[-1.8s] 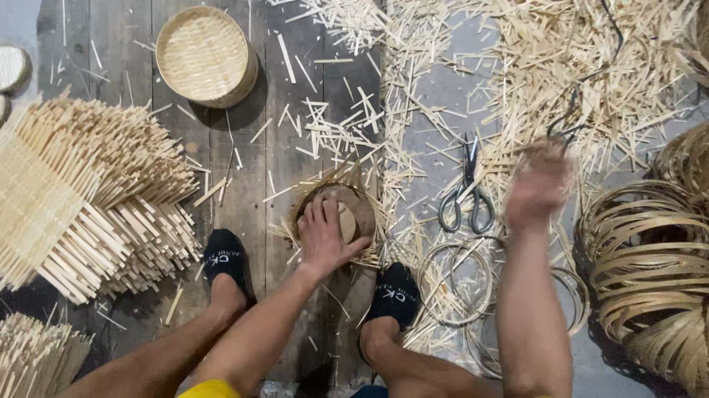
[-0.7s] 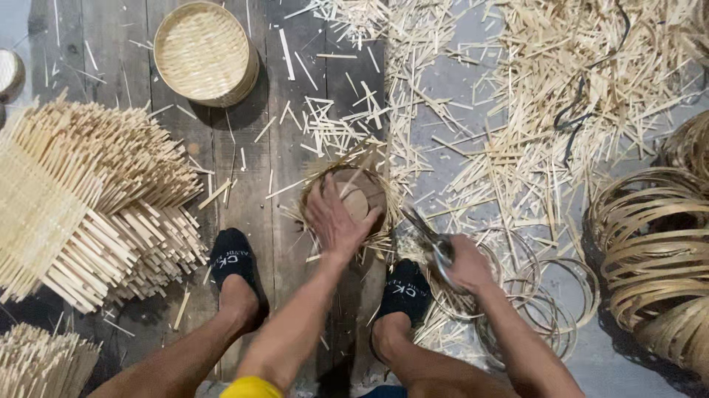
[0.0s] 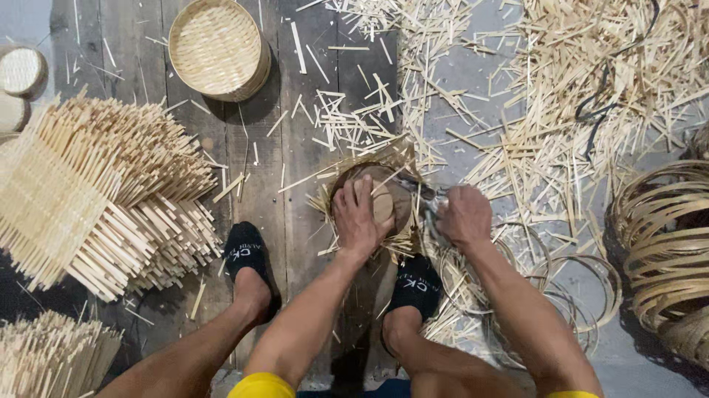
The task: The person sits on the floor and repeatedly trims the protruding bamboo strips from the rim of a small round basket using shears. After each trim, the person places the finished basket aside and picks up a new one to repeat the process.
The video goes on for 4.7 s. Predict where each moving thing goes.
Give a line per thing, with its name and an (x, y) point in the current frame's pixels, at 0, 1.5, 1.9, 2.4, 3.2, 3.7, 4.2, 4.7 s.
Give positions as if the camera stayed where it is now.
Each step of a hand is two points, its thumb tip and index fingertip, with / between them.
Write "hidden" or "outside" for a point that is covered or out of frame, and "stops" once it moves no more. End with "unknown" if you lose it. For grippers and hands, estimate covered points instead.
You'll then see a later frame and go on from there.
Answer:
metal shears: (427, 197) (442, 194) (423, 194) (418, 191) (426, 194) (429, 196) (422, 191) (417, 188)
left hand: (389, 221)/(368, 177) (390, 227)/(371, 172) (377, 227)/(380, 178) (379, 241)/(387, 188) (386, 237)/(381, 183) (389, 232)/(379, 183) (371, 243)/(390, 196) (377, 239)/(383, 192)
right hand: (443, 211)/(459, 201) (449, 208)/(462, 197) (424, 211)/(451, 194) (429, 205)/(451, 191) (434, 206)/(453, 194) (434, 208)/(455, 193) (430, 207)/(449, 191) (428, 206)/(443, 187)

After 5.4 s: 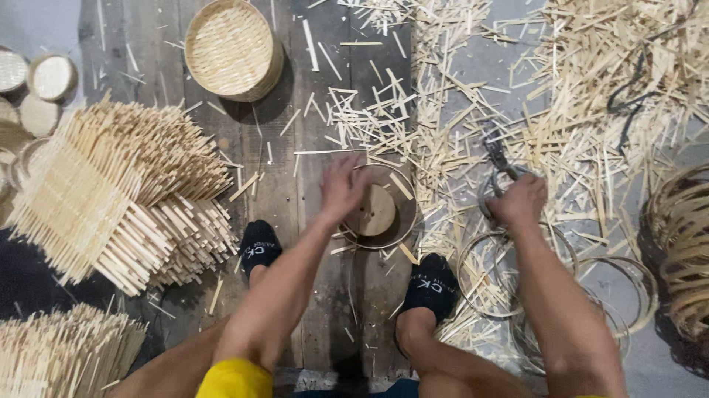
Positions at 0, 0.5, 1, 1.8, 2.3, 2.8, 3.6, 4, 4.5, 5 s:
small round woven bamboo basket: (376, 207) (384, 216) (380, 213) (384, 225) (384, 221) (387, 202) (362, 195) (348, 192) (303, 101) (231, 41)
round wooden mold: (372, 209) (379, 219) (376, 215) (382, 225) (382, 220) (396, 215) (423, 221) (460, 222) (431, 223) (429, 249)
long thin bamboo strip: hidden hidden hidden hidden hidden hidden (383, 249) (597, 291) (480, 305) (470, 298)
left hand: (379, 181)/(367, 157) (402, 177)/(394, 171) (352, 193)/(348, 193) (363, 240)/(365, 238) (365, 240)/(363, 237) (355, 207)/(368, 196) (341, 161)/(351, 162) (363, 187)/(344, 165) (310, 156)/(317, 143) (258, 99)/(266, 81)
right hand: (486, 194)/(524, 178) (417, 201)/(421, 203) (415, 217)/(416, 218) (421, 229)/(422, 233) (414, 234)/(417, 241) (383, 224)/(408, 194) (446, 228)/(433, 203) (488, 224)/(466, 212) (455, 232)/(442, 227) (451, 254)/(441, 248)

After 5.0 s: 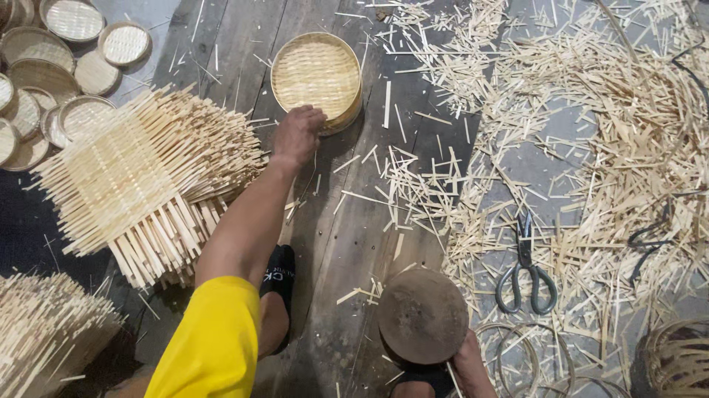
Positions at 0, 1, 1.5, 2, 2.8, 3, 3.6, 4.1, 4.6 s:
round wooden mold: (423, 316) (409, 264) (419, 249) (416, 244) hidden hidden hidden hidden hidden
woven bamboo mat with protruding strips: (120, 177) (120, 177) (126, 165) (121, 169) (375, 214) (399, 260) stops
long thin bamboo strip: (454, 379) (445, 344) (452, 344) hidden hidden hidden hidden hidden hidden
left hand: (313, 128)/(326, 115) (284, 134)/(285, 110) (179, 200)/(150, 160) (189, 216)/(193, 205) (361, 290)/(377, 268) (404, 330)/(415, 306) (348, 243)/(344, 235) (345, 244)/(338, 233) (358, 268)/(369, 246)
right hand: (446, 328)/(436, 319) (431, 281)/(422, 281) (443, 287)/(433, 284) (586, 265)/(613, 261) (495, 293)/(461, 275) (443, 279)/(445, 272) (444, 287)/(448, 270) (435, 276)/(436, 266) (435, 275)/(439, 265)

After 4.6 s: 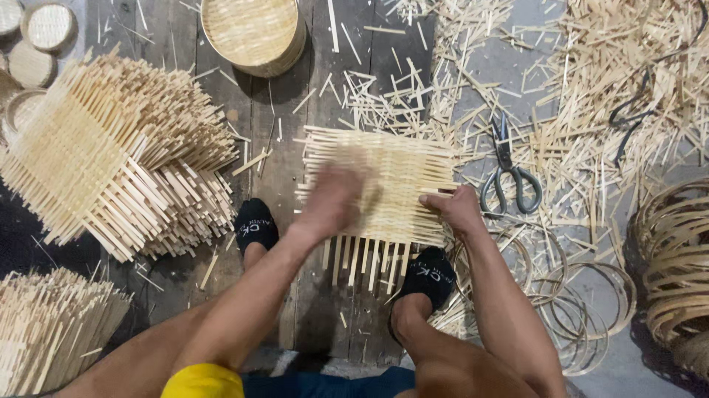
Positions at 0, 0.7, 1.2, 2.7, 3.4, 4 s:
woven bamboo mat with protruding strips: (379, 188) (366, 184) (362, 181) (375, 193) stops
thin bamboo hoop: hidden (584, 301) (583, 299) (464, 337) (406, 232) (387, 190)
left hand: (345, 209)/(352, 186) (354, 234)/(378, 199) (360, 233)/(370, 193) (406, 162)/(419, 223) (382, 144)/(377, 171) (345, 152)/(344, 150)
right hand: (422, 200)/(425, 190) (519, 231)/(530, 231) (546, 264)/(562, 264) (425, 228)/(436, 223) (493, 167)/(498, 204) (452, 177)/(451, 174)

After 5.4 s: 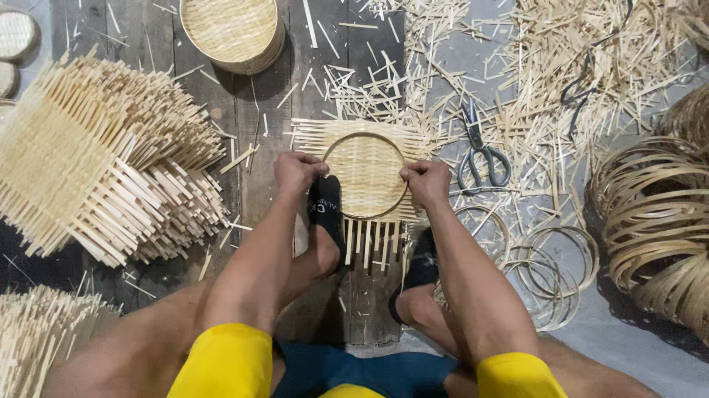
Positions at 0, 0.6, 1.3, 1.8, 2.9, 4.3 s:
left hand: (324, 167)/(318, 163) (325, 169)/(321, 167) (370, 144)/(369, 140) (370, 149)/(368, 143) (366, 141)/(360, 152) (343, 210)/(350, 195)
right hand: (404, 171)/(409, 166) (400, 175)/(409, 168) (343, 228)/(347, 186) (344, 232)/(346, 194) (378, 145)/(377, 146) (475, 181)/(482, 178)

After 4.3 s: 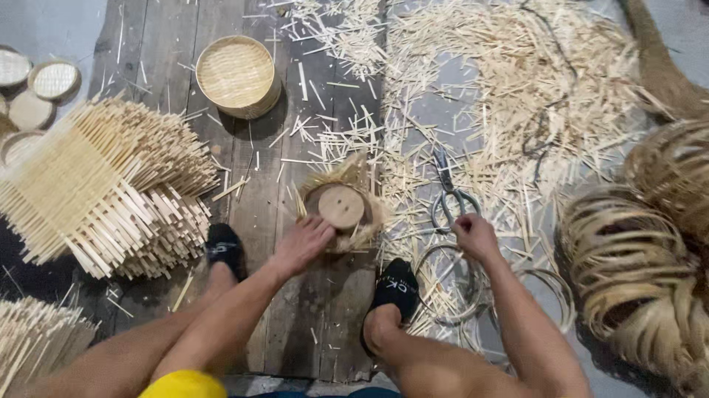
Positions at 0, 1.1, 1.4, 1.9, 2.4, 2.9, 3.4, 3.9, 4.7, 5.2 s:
metal shears: (449, 190) (408, 226) (404, 214) (405, 211) (396, 209) (392, 205) (403, 213) (406, 216) (400, 212) (401, 209)
round wooden mold: (341, 207) (348, 216) (349, 219) (348, 223) (349, 223) (347, 225) (347, 222) stops
woven bamboo mat with protruding strips: (341, 207) (345, 219) stops
left hand: (325, 242)/(332, 228) (372, 234)/(340, 195) (365, 240)/(349, 197) (356, 259)/(360, 208) (363, 248)/(356, 201) (351, 258)/(370, 214) (352, 255)/(363, 208) (354, 251)/(361, 208) (350, 254)/(359, 207) (358, 245)/(352, 196)
right hand: (452, 221)/(460, 220) (409, 242)/(424, 225) (415, 234)/(429, 228) (413, 226)/(425, 216) (405, 226)/(422, 213) (403, 223)/(420, 210) (410, 225)/(425, 214) (412, 227)/(421, 214) (408, 218)/(418, 215) (414, 217)/(419, 212)

